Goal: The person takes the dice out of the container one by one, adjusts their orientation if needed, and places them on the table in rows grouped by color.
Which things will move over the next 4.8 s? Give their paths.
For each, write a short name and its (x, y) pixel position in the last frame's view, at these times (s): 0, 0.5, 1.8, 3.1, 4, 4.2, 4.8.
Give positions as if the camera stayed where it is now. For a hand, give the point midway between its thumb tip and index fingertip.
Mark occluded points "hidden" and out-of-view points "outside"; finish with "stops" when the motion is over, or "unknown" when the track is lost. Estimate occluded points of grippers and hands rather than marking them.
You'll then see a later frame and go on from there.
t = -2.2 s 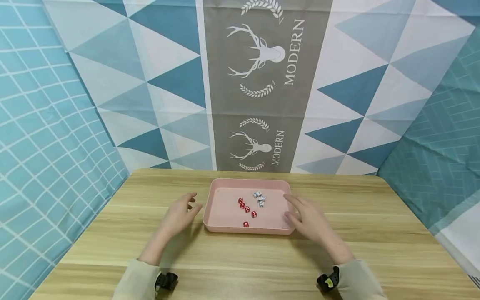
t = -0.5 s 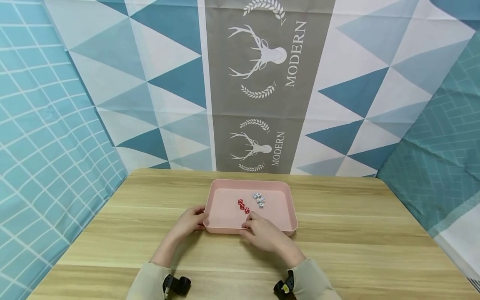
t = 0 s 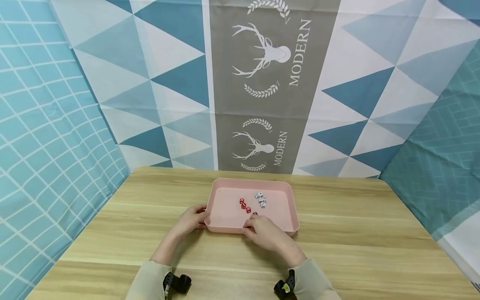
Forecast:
red die: hidden (246, 223) (218, 241) (213, 246) stops
right hand: (238, 233) (237, 227) (209, 245) (204, 253) (237, 219) stops

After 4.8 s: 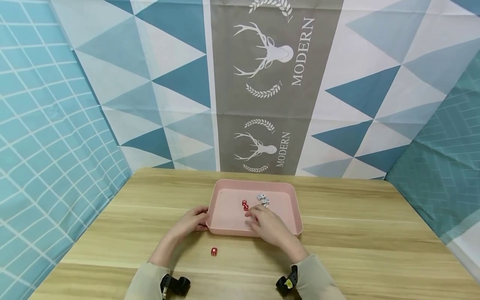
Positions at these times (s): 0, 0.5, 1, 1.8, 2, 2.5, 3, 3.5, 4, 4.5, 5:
red die: hidden hidden hidden (254, 217) (252, 218) (244, 223) (237, 230) (228, 241) (223, 250) stops
right hand: (242, 221) (246, 222) (249, 225) (247, 219) (243, 221) (236, 225) (229, 234) (222, 245) (217, 253) (217, 256) (218, 251)

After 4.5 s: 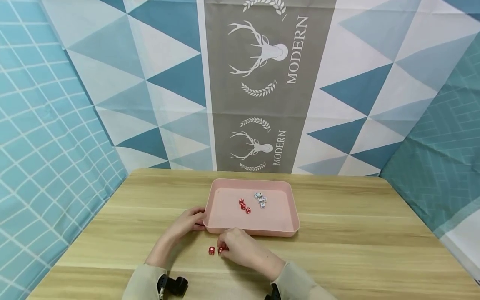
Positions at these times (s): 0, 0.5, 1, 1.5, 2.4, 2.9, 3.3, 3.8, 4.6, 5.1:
red die: (248, 210) (248, 210) (248, 210) hidden hidden (249, 215) (249, 216) (246, 218) (239, 227) (236, 236)
right hand: (214, 255) (216, 250) (223, 228) (235, 215) (238, 216) (242, 219) (243, 221) (239, 220) (232, 228) (228, 239)

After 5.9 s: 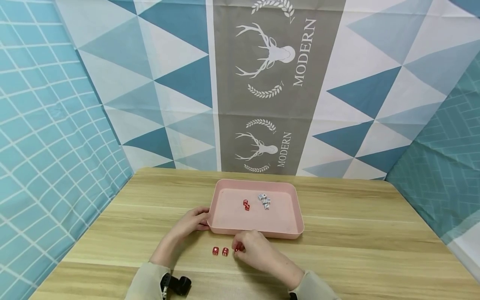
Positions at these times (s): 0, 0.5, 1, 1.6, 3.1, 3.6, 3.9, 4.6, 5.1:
red die: (247, 208) (247, 208) (247, 208) (247, 208) hidden hidden hidden (250, 217) (251, 221)
right hand: (230, 255) (230, 256) (231, 253) (236, 227) (237, 214) (241, 216) (242, 218) (243, 221) (242, 224)

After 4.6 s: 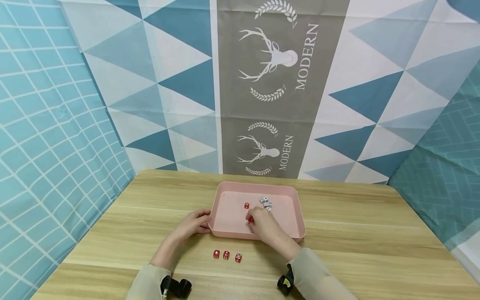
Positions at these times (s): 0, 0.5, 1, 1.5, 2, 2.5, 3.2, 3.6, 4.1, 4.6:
red die: (251, 220) (252, 224) (252, 230) (250, 240) (250, 250) (252, 256) stops
right hand: (244, 224) (244, 227) (245, 232) (242, 245) (243, 255) (244, 262) (246, 263) (245, 263) (243, 248) (243, 221)

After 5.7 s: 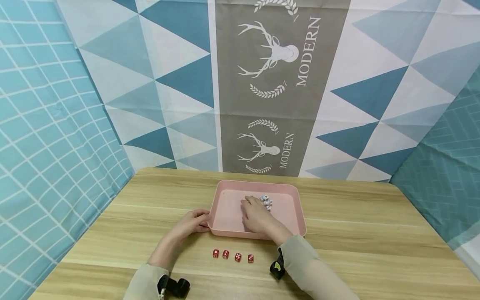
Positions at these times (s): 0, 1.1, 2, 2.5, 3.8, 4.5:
red die: hidden hidden (251, 217) (256, 219) (262, 233) (263, 249)
right hand: (238, 209) (241, 214) (245, 219) (249, 222) (252, 238) (257, 252)

